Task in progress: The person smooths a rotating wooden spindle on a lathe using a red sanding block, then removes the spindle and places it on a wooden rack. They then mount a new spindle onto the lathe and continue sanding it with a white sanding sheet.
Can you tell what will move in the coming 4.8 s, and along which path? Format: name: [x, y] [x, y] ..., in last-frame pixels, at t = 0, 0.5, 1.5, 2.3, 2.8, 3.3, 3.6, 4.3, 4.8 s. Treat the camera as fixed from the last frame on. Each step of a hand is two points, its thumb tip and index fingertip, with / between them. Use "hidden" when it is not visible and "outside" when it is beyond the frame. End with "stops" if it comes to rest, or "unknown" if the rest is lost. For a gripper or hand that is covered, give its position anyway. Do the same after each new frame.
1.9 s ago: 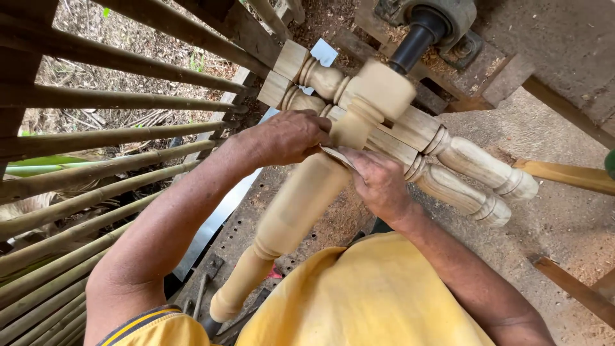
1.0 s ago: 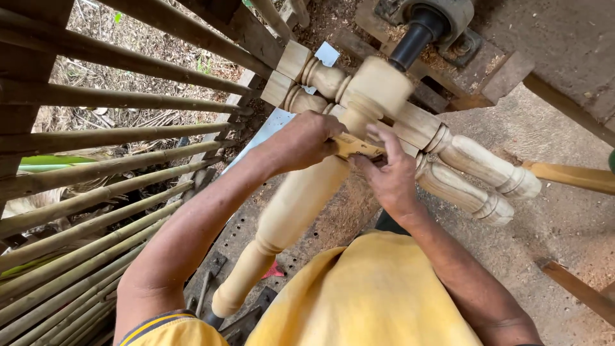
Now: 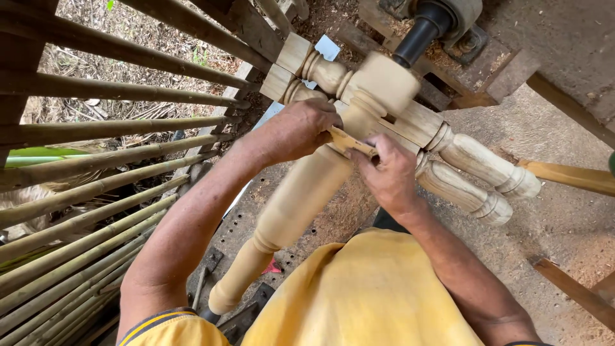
left hand: [329, 137]/[332, 128] [329, 141]/[332, 132] [335, 139]/[336, 128] [335, 143]/[350, 122] [340, 134]/[357, 118] [340, 133]/[357, 116] [340, 141]/[355, 120] [339, 132]/[358, 111] [339, 131]/[358, 113]
right hand: [349, 150]/[360, 145] [347, 152]/[362, 141] [352, 143]/[367, 141] [365, 162]/[362, 138] [372, 149]/[366, 124] [376, 146]/[367, 120] [373, 145]/[366, 123] [373, 139]/[365, 119] [369, 138]/[362, 118]

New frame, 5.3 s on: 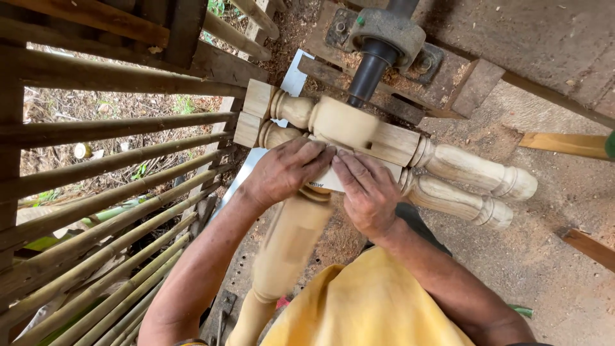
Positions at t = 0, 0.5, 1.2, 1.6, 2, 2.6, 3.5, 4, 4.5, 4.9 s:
folded sandpaper sheet: [329, 175] [326, 188] [353, 149] [362, 142] [368, 141] [369, 132] [359, 142] [337, 172] [323, 176] [323, 176]
left hand: [314, 169]/[331, 150] [301, 183]/[321, 167] [335, 145]/[340, 134] [341, 145]/[339, 135] [347, 139]/[342, 130] [355, 136]/[348, 130] [335, 136]/[340, 127] [313, 154]/[308, 154] [306, 165]/[301, 159] [306, 164]/[300, 159]
right hand: [346, 172]/[335, 160] [358, 195]/[348, 182] [360, 150]/[364, 146] [361, 145]/[372, 141] [367, 139]/[377, 140] [367, 140]/[380, 131] [367, 142]/[378, 146] [341, 171]/[342, 165] [330, 180]/[331, 171] [331, 179]/[331, 171]

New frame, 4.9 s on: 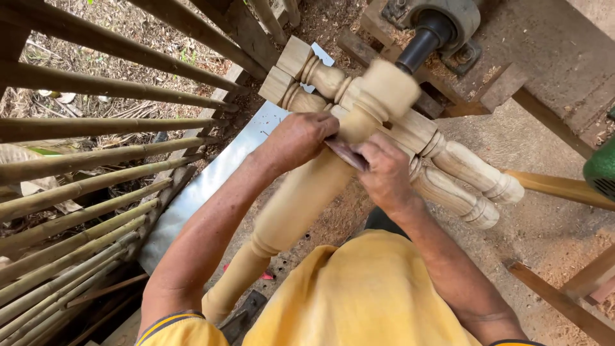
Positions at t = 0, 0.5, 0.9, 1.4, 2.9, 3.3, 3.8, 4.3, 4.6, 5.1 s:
folded sandpaper sheet: [346, 154] [349, 150] [348, 152] [335, 147] [315, 279] [311, 278] [320, 281] [310, 286] [312, 283] [307, 281]
left hand: [329, 140]/[326, 134] [333, 136]/[328, 132] [334, 137]/[329, 132] [319, 162]/[317, 148] [294, 272]/[305, 260] [290, 272]/[304, 260] [302, 272]/[314, 261] [291, 272]/[304, 264] stops
right hand: [354, 158]/[356, 149] [358, 156]/[361, 151] [350, 153]/[358, 154] [349, 177]/[373, 144] [330, 288]/[319, 273] [332, 286]/[317, 270] [337, 287]/[324, 274] [334, 291]/[317, 277] [333, 288]/[318, 273] [329, 292]/[314, 272]

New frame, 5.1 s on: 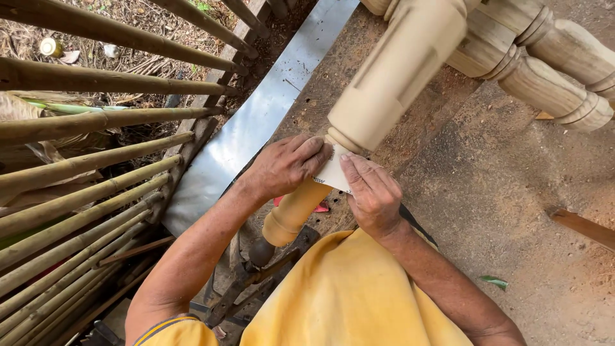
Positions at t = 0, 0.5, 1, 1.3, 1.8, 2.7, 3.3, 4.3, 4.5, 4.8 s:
folded sandpaper sheet: [333, 170] [335, 176] [331, 172] [325, 199] [386, 195] [364, 169] [357, 172] [350, 184] [348, 185] [357, 179]
left hand: [313, 168]/[328, 147] [312, 165]/[327, 150] [310, 168]/[325, 148] [304, 201]/[316, 181] [382, 210]/[362, 189] [376, 177]/[350, 172] [370, 181]/[346, 176] [359, 191]/[340, 191] [361, 192]/[338, 193] [368, 185]/[349, 183]
right hand: [357, 183]/[344, 155] [356, 182]/[344, 157] [351, 185]/[337, 156] [349, 199]/[329, 179] [397, 172]/[364, 185] [353, 152]/[341, 174] [351, 155]/[343, 179] [337, 177]/[335, 198] [337, 174]/[335, 197] [338, 170]/[338, 198]

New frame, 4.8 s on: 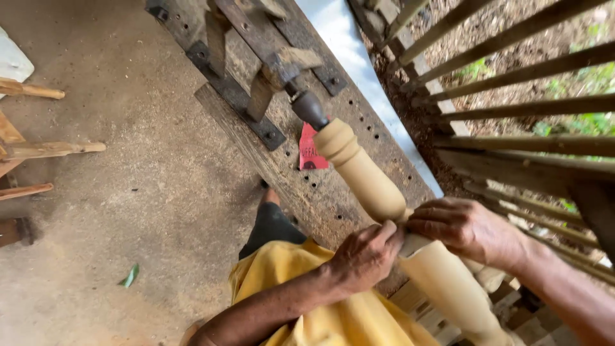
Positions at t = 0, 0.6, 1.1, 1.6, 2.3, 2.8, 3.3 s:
folded sandpaper sheet: [412, 241] [347, 168] [349, 167] [372, 167] [358, 124] [364, 125] [369, 123]
left hand: [390, 238]/[397, 221] [334, 167]/[336, 145] [332, 169]/[334, 143] [349, 172]/[348, 150] [356, 123]/[347, 122] [356, 123]/[345, 123] [355, 130]/[348, 128]
right hand: [432, 232]/[405, 221] [358, 155]/[341, 143] [358, 154]/[343, 140] [374, 171]/[379, 133] [373, 112]/[365, 109] [369, 119]/[372, 108] [375, 123]/[377, 113]

